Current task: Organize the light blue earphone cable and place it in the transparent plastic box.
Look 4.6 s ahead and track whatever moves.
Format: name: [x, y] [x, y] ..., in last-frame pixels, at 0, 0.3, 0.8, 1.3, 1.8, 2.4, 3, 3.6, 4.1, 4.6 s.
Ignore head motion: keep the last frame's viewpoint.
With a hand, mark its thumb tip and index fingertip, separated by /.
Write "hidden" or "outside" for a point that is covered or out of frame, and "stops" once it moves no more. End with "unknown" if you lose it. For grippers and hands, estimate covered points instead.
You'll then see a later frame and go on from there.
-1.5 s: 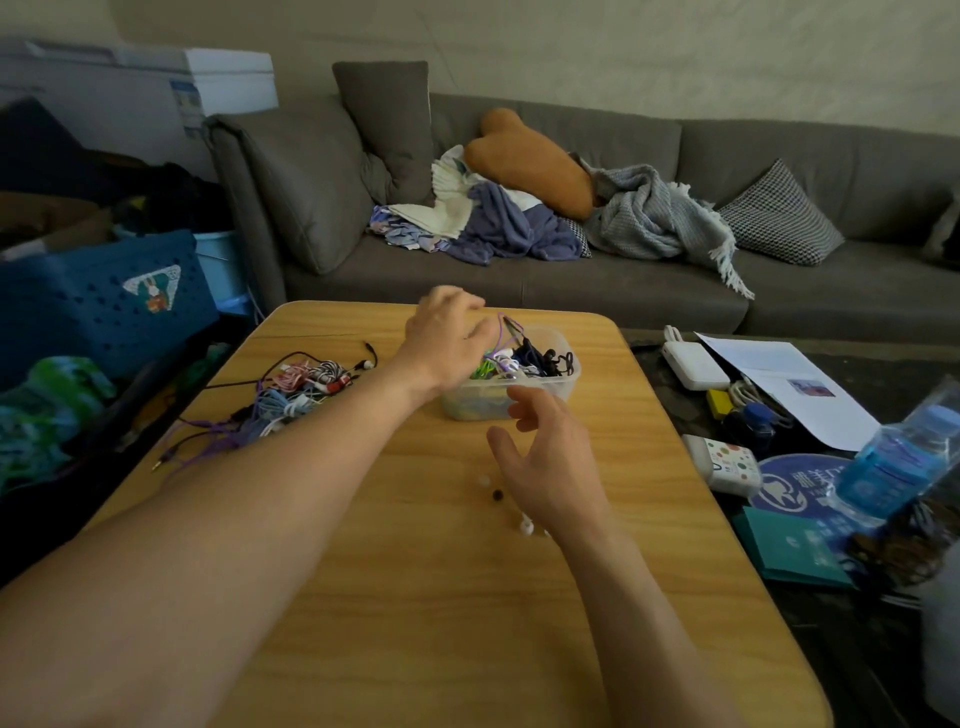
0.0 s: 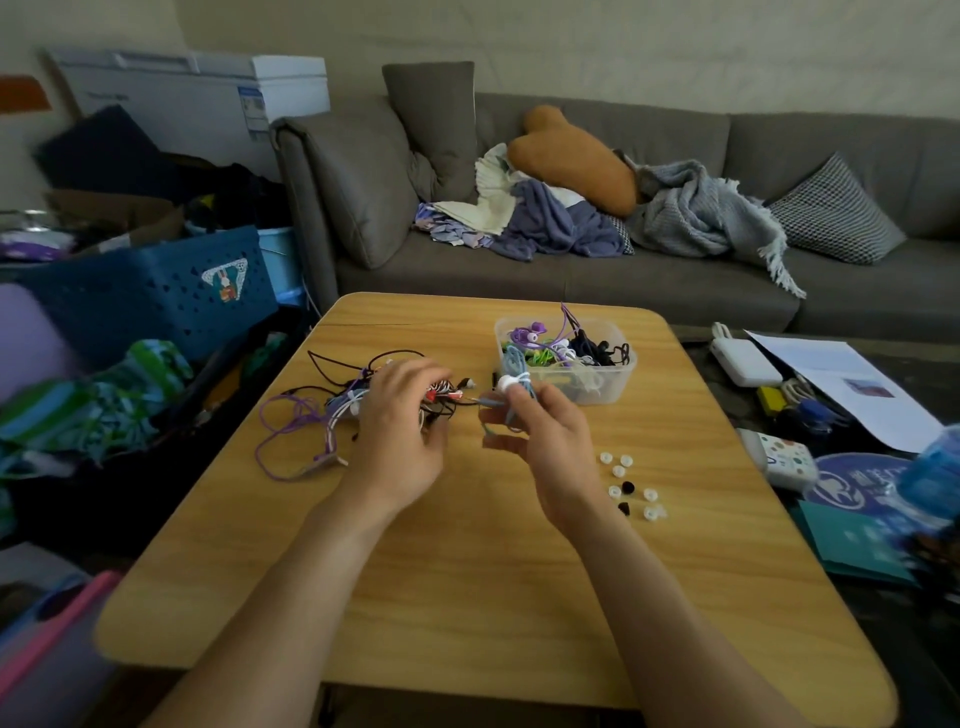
light blue earphones: [514, 378] [537, 387] [595, 410] [519, 436] [518, 438] [501, 481] [486, 496] [490, 500] stops
white silicone ear tip: hidden hidden hidden hidden hidden hidden hidden hidden [629, 459] [531, 418]
left hand: [442, 417]/[450, 373] [469, 411]/[475, 383] [522, 441]/[543, 439] [521, 465]/[532, 473] [509, 510]/[486, 502] [471, 476]/[471, 457] [488, 455]/[444, 444] [491, 433]/[500, 432] [496, 437]/[498, 425] [513, 432]/[511, 413]
right hand: [509, 389]/[495, 393] [534, 385]/[519, 395] [599, 375]/[587, 422] [534, 412]/[537, 457] [522, 416]/[525, 458] [504, 468]/[496, 446] [505, 452]/[500, 447] [577, 417]/[579, 408] [629, 449]/[627, 453] [537, 427]/[540, 415]

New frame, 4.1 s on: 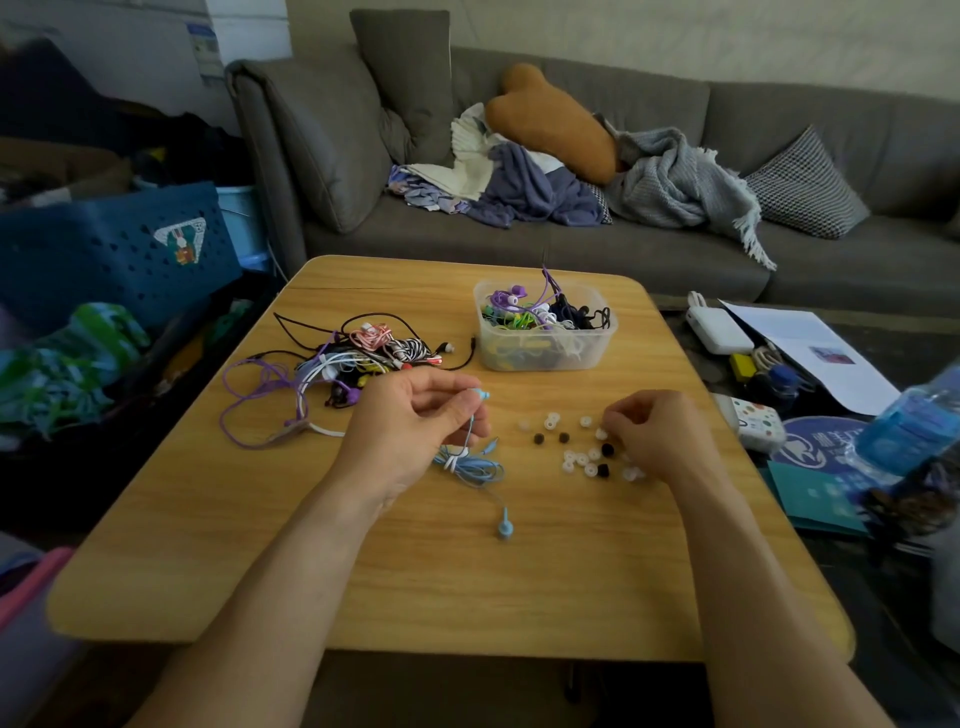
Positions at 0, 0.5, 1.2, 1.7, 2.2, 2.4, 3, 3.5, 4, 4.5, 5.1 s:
white silicone ear tip: [607, 422] [512, 377] [489, 382] [480, 381] [459, 377] [478, 392] [474, 406] [454, 396] hidden hidden hidden
left hand: [476, 398]/[478, 386] [495, 392]/[492, 373] [484, 389]/[483, 381] [471, 388]/[473, 381] [454, 386]/[453, 379] [465, 397]/[465, 386] [465, 410]/[466, 406] [453, 399]/[468, 396] [432, 388]/[455, 404] [534, 423]/[517, 403] [488, 431]/[487, 430]
right hand: [608, 412]/[606, 415] [519, 386]/[521, 375] [499, 392]/[493, 388] [487, 395]/[482, 378] [477, 392]/[462, 373] [483, 399]/[479, 379] [479, 415]/[469, 391] [511, 430]/[522, 413] [503, 463]/[512, 455] [511, 384]/[513, 420] [520, 420]/[522, 410]

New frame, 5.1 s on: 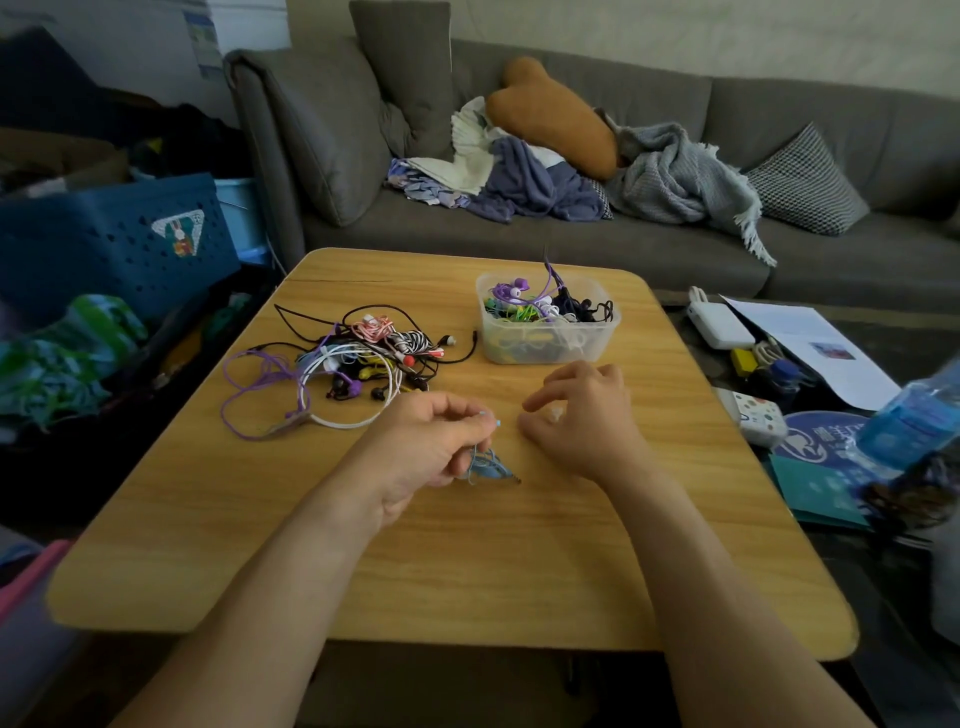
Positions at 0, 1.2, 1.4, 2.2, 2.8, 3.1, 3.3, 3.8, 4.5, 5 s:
white silicone ear tip: hidden [556, 397] [554, 379] [514, 390] [512, 403] [508, 418] [507, 414] [511, 414] [501, 392] [500, 395]
left hand: [492, 423]/[491, 422] [493, 421]/[489, 419] [495, 408]/[490, 392] [500, 405]/[499, 385] [499, 412]/[497, 395] [496, 425]/[498, 414] [495, 421]/[496, 410] [499, 426]/[497, 415] [482, 400]/[487, 386] [485, 407]/[488, 390]
right hand: [523, 413]/[525, 403] [557, 398]/[561, 389] [547, 393]/[563, 380] [519, 401]/[527, 339] [524, 413]/[510, 398] [514, 430]/[506, 418] [514, 428]/[508, 415] [517, 420]/[507, 411] [512, 406]/[486, 391] [508, 405]/[490, 394]

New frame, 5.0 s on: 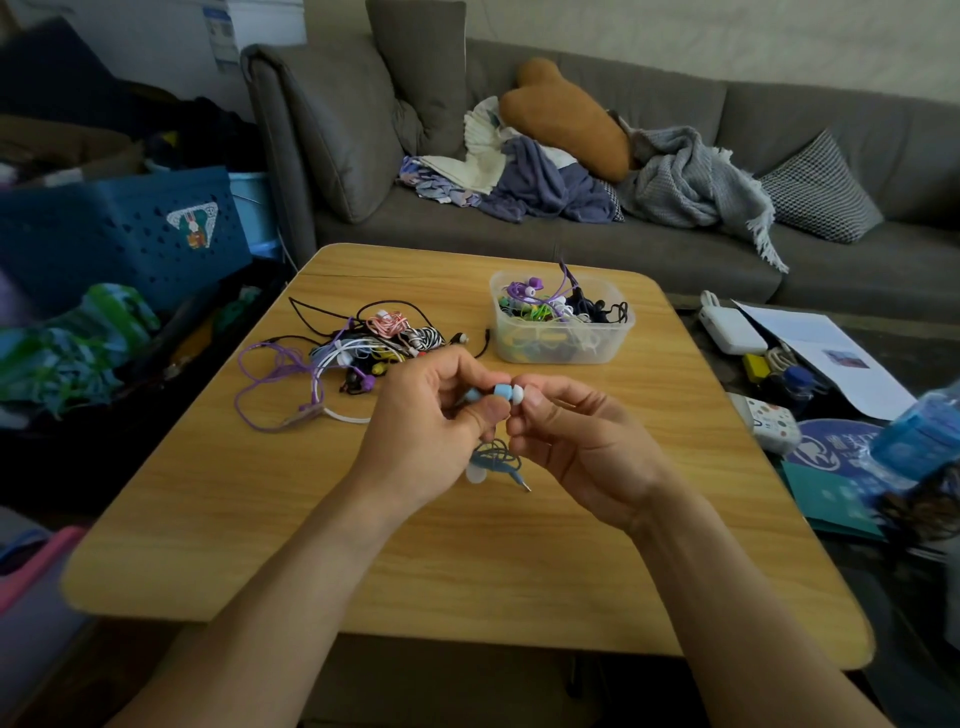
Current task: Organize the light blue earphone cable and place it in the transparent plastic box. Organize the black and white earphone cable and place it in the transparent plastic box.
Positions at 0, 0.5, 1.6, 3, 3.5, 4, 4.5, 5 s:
light blue earphones: [495, 459] [492, 472] [500, 460] [507, 395] [648, 191] [645, 142] [591, 283] [586, 311]
white silicone ear tip: [518, 393] [498, 404] [504, 387] hidden hidden hidden hidden hidden
left hand: [502, 404]/[506, 388] [491, 412]/[488, 408] [500, 396]/[500, 383] [491, 402]/[503, 393] [492, 356]/[489, 343] [468, 337]/[475, 328] [432, 312]/[442, 307] [391, 342]/[390, 305]
right hand: [526, 403]/[508, 391] [507, 405]/[500, 396] [516, 398]/[502, 397] [491, 403]/[487, 389] [630, 199]/[629, 200] [630, 154]/[628, 165] [591, 287]/[589, 279] [598, 286]/[594, 301]

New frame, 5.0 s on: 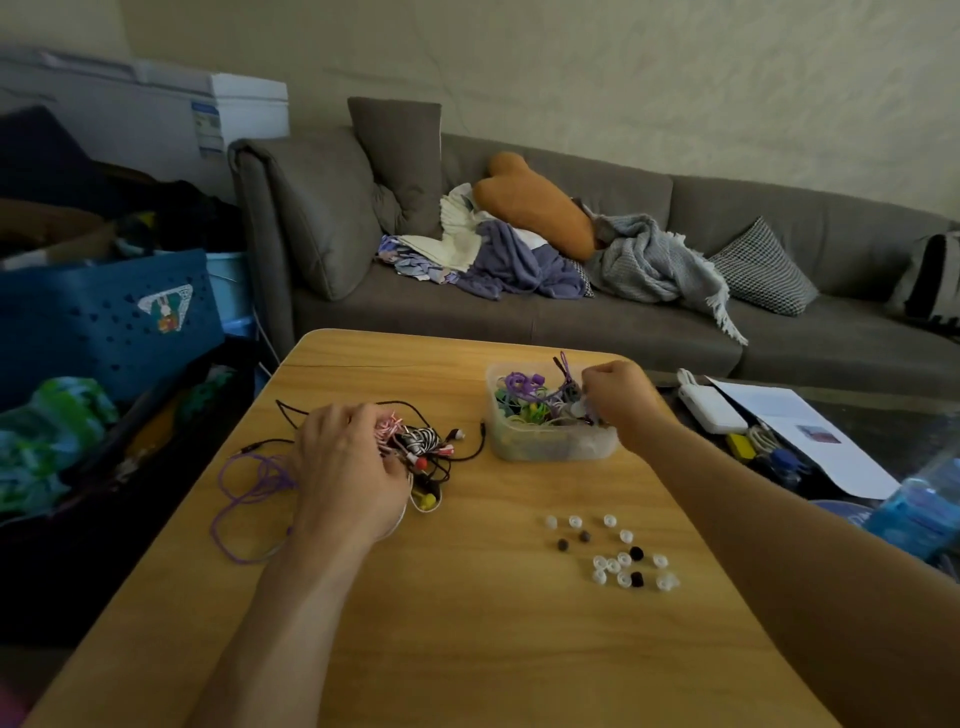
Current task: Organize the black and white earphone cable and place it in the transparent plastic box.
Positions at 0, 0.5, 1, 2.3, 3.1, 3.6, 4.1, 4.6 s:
light blue earphones: [583, 408] [607, 417] stops
black and white earphones: [418, 441] [424, 443] [454, 456] [517, 551] [534, 632] [522, 610] [515, 625] [495, 619]
white silicone ear tip: [609, 521] [609, 521] [609, 521] [609, 521] [592, 511] [578, 503] [544, 506] [533, 518]
left hand: [388, 451]/[386, 410] [423, 453]/[418, 439] [433, 451]/[428, 443] [526, 501]/[536, 498] [573, 558]/[563, 526] [529, 532]/[548, 504] [535, 518]/[545, 504] [515, 519]/[525, 502]
right hand: [592, 381]/[590, 397] [633, 400]/[640, 388] [618, 436]/[623, 420] [536, 574]/[518, 530] [612, 515]/[607, 518] [579, 512]/[580, 496] [541, 525]/[545, 507] [544, 539]/[538, 521]

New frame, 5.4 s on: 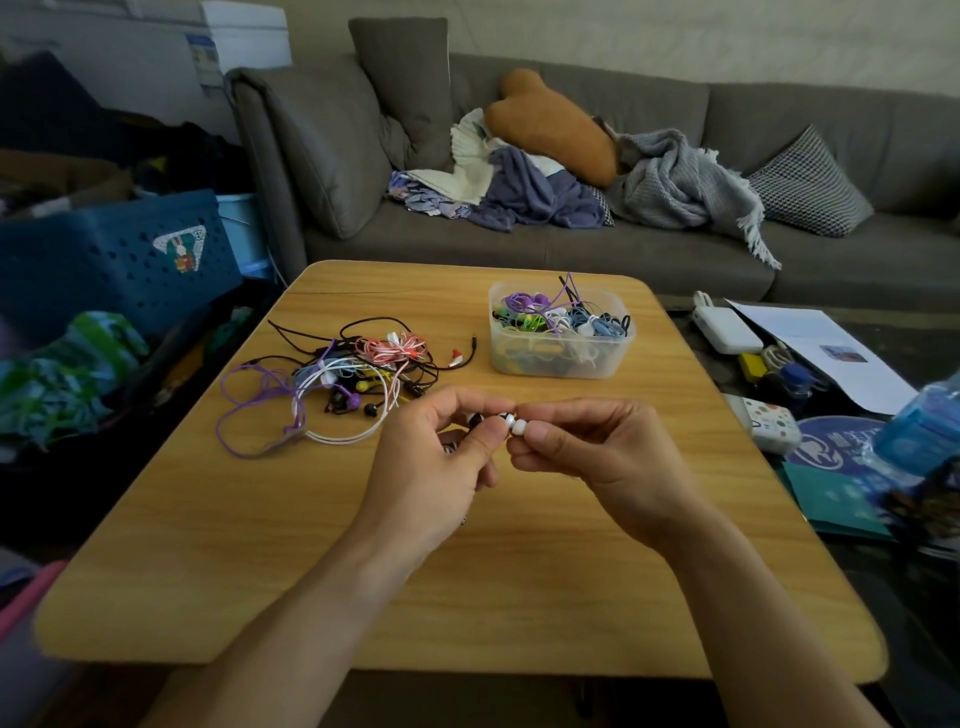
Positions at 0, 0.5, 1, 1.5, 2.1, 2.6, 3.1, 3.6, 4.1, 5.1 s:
black and white earphones: [477, 426] [475, 437] [470, 433] [452, 527] [455, 428] [443, 429] [449, 510] [461, 431] [451, 501] [468, 498]
white silicone ear tip: [519, 426] [511, 438] [509, 429] [498, 447] [499, 425] [481, 421] [491, 429] [506, 425] [499, 433] hidden
left hand: [503, 418]/[513, 407] [497, 429]/[505, 422] [492, 424]/[506, 418] [488, 450]/[500, 443] [481, 424]/[500, 418] [474, 417]/[486, 411] [485, 435]/[493, 430] [496, 424]/[499, 407] [457, 401]/[491, 413] [498, 427]/[488, 408]
right hand: [533, 437]/[517, 413] [522, 443]/[511, 427] [519, 440]/[510, 422] [509, 450]/[504, 439] [509, 445]/[493, 445] [489, 431]/[489, 421] [496, 436]/[493, 427] [512, 435]/[509, 420] [524, 416]/[510, 421] [500, 437]/[508, 416]

